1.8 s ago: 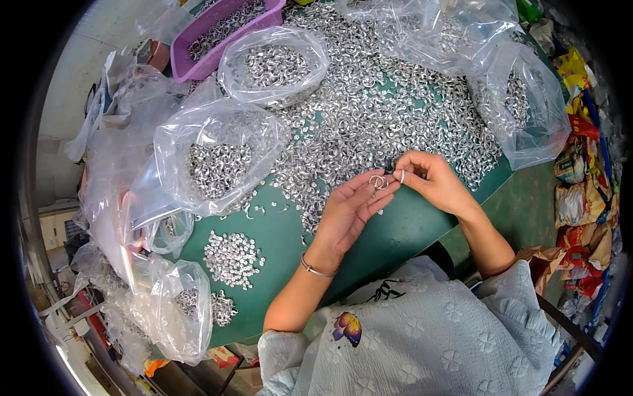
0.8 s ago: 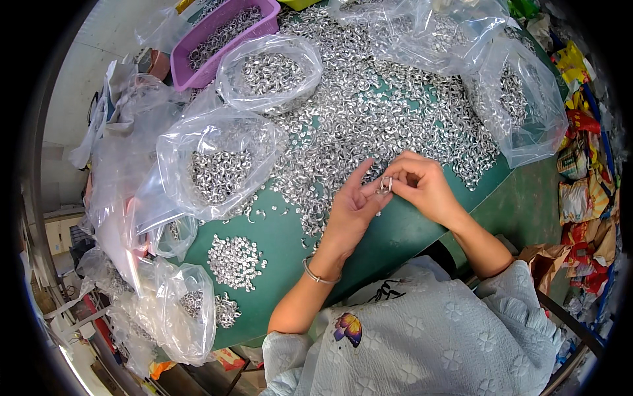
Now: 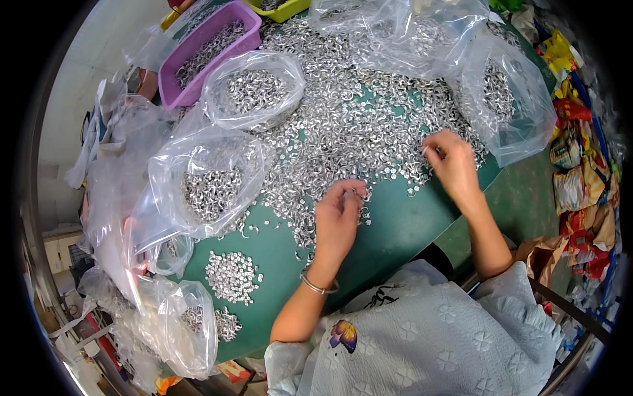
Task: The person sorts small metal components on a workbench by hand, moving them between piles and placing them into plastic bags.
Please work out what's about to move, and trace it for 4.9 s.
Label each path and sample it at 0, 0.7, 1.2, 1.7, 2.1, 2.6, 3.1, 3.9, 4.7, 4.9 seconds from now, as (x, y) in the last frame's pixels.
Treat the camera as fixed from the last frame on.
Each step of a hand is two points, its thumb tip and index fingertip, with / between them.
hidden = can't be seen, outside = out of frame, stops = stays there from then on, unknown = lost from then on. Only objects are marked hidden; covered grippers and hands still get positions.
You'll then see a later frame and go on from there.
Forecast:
bunch of silver metal rings: (426, 150) (414, 126) (415, 140) (390, 181) (404, 162) (393, 173) (375, 102) (347, 159) (283, 304) (292, 291)
left hand: (358, 191)/(362, 180) (357, 163)/(354, 164) (362, 167)/(367, 167) (383, 182)/(389, 182) (379, 172)/(386, 169) (382, 171)/(385, 167) (345, 151)/(348, 140) (322, 220)/(329, 209) (257, 311)/(268, 283) (265, 295)/(282, 270)
right hand: (427, 154)/(425, 149) (411, 128)/(409, 121) (413, 137)/(410, 138) (393, 178)/(384, 174) (398, 148)/(391, 157) (388, 155)/(380, 157) (364, 93)/(355, 94) (329, 147)/(330, 152) (251, 305)/(243, 295) (299, 297)/(277, 284)

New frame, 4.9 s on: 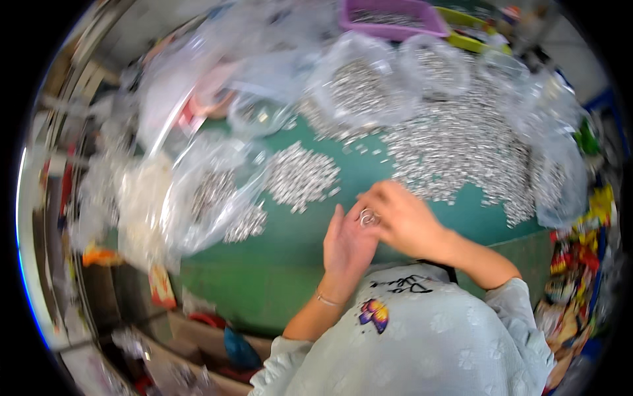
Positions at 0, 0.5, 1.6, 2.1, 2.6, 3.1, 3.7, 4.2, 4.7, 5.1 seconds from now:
left hand: (335, 206)/(373, 192) (425, 165)/(437, 160) (482, 68)/(483, 58) (491, 66)/(495, 64) (487, 74)/(490, 74) (442, 154)/(451, 133) (402, 200)/(415, 172) (399, 174)/(409, 156) (399, 148)/(402, 143) (406, 160)/(408, 149)
right hand: (370, 225)/(363, 199) (454, 152)/(453, 146) (486, 96)/(494, 82) (499, 90)/(501, 89) (505, 95)/(503, 83) (439, 173)/(455, 144) (431, 196)/(435, 170) (435, 152)/(434, 143) (472, 162)/(464, 155) (438, 157)/(439, 150)

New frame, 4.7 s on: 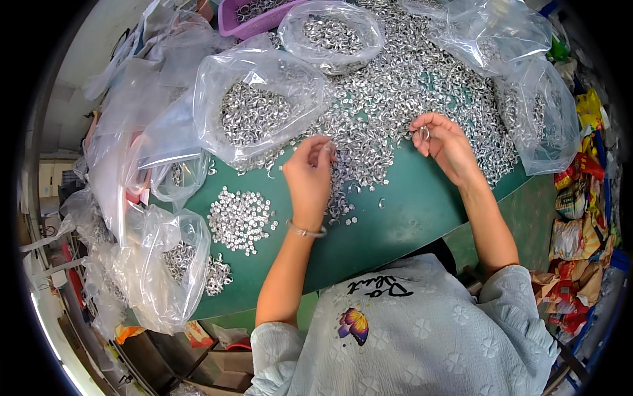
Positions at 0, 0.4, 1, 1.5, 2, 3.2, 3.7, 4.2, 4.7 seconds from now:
silver metal ring: (424, 133) (423, 138) (421, 147) outside hidden hidden hidden hidden hidden
silver metal ring: hidden hidden (390, 147) (371, 150) (351, 153) (376, 191) hidden hidden hidden
left hand: (328, 148)/(330, 139) (339, 159)/(339, 144) (383, 147)/(390, 144) (371, 146)/(377, 137) (351, 157)/(357, 134) (368, 200)/(371, 182) (208, 254)/(210, 246) (336, 223)/(333, 195) (330, 219)/(329, 202)
right hand: (423, 128)/(410, 124) (379, 139)/(377, 130) (396, 148)/(396, 152) outside (412, 115)/(406, 114) (388, 201)/(361, 171) (379, 209)/(361, 202) (363, 207)/(347, 188) (376, 203)/(362, 190)

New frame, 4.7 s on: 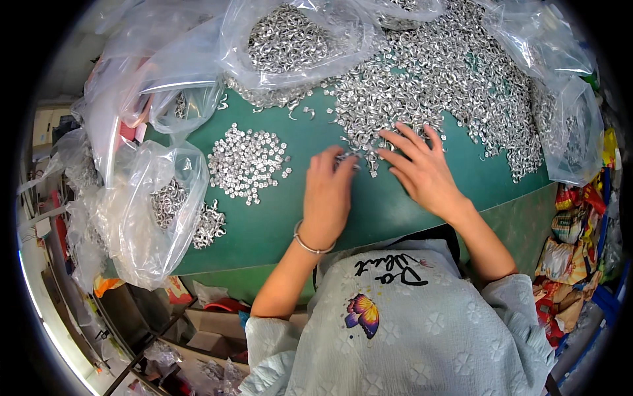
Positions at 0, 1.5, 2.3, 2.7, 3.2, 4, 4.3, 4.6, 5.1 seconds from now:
left hand: (348, 178)/(351, 159) (340, 199)/(338, 183) (377, 191)/(377, 177) (379, 214)/(381, 206) (383, 167)/(384, 162) (421, 193)/(424, 185) (428, 194)/(437, 179) (439, 195)/(447, 179) (401, 156)/(404, 145)
right hand: (400, 169)/(390, 152) (393, 180)/(391, 166) (409, 183)/(409, 171) (410, 169)/(410, 153) (454, 142)/(457, 126) (440, 184)/(441, 177) (457, 150)/(459, 141) (457, 153)/(460, 143) (438, 166)/(439, 158)

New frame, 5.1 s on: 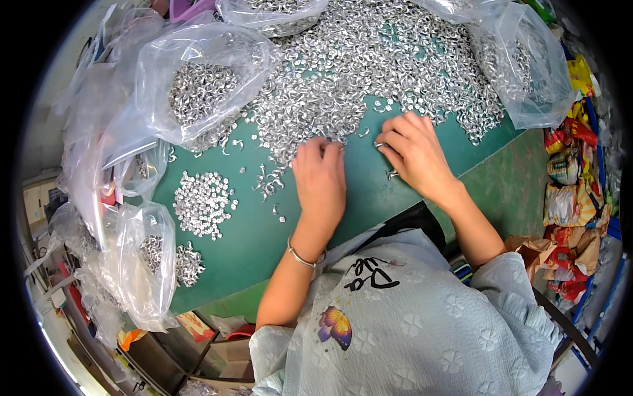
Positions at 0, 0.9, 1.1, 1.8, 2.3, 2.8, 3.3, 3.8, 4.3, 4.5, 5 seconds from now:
cluster of curved metal pieces: (269, 180) (269, 180) (269, 180) (269, 180) (269, 180) (269, 180) (269, 180) (269, 180) (269, 180) (269, 180) (290, 164)
small bunch of metal hooks: hidden (320, 203) (320, 203) (321, 203) (325, 201) (314, 209) (330, 195) (267, 236) (264, 235) (262, 235) (264, 241)
left hand: (340, 155)/(339, 143) (287, 219)/(279, 203) (281, 215)/(275, 197) (314, 215)/(309, 201) (316, 211)/(311, 200) (309, 217)/(303, 201) (339, 207)/(337, 189) (277, 240)/(274, 230) (282, 216)/(264, 198) (263, 230)/(245, 216) (255, 191)/(254, 168)
right hand: (383, 153)/(381, 145) (341, 200)/(337, 183) (354, 211)/(349, 195) (363, 195)/(357, 185) (345, 201)/(337, 190) (327, 213)/(321, 205) (393, 172)/(394, 165) (300, 219)/(290, 212) (319, 196)/(313, 185) (274, 214)/(265, 207) (309, 179)/(299, 172)

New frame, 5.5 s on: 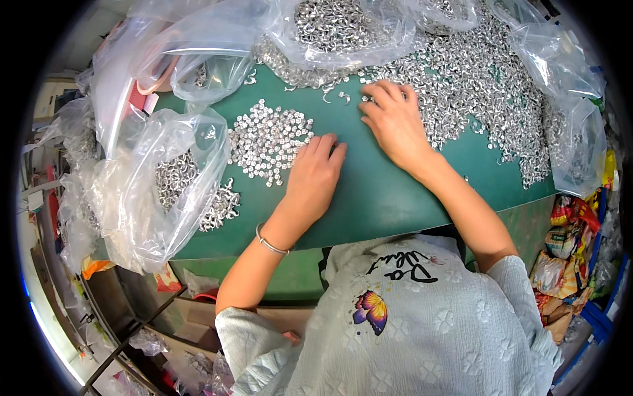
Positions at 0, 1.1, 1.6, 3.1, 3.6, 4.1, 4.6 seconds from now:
small bunch of metal hooks: hidden hidden (333, 192) (319, 199) stops
left hand: (337, 163)/(343, 147) (345, 199)/(339, 163) (325, 195)/(329, 162) (376, 185)/(373, 170) (385, 198)/(387, 180) (417, 206)/(425, 195) (400, 210)/(411, 199)
right hand: (372, 122)/(367, 111) (375, 188)/(365, 151) (374, 195)/(364, 166) (396, 151)/(385, 132) (415, 195)/(409, 171) (440, 170)/(439, 154) (448, 180)/(449, 162)

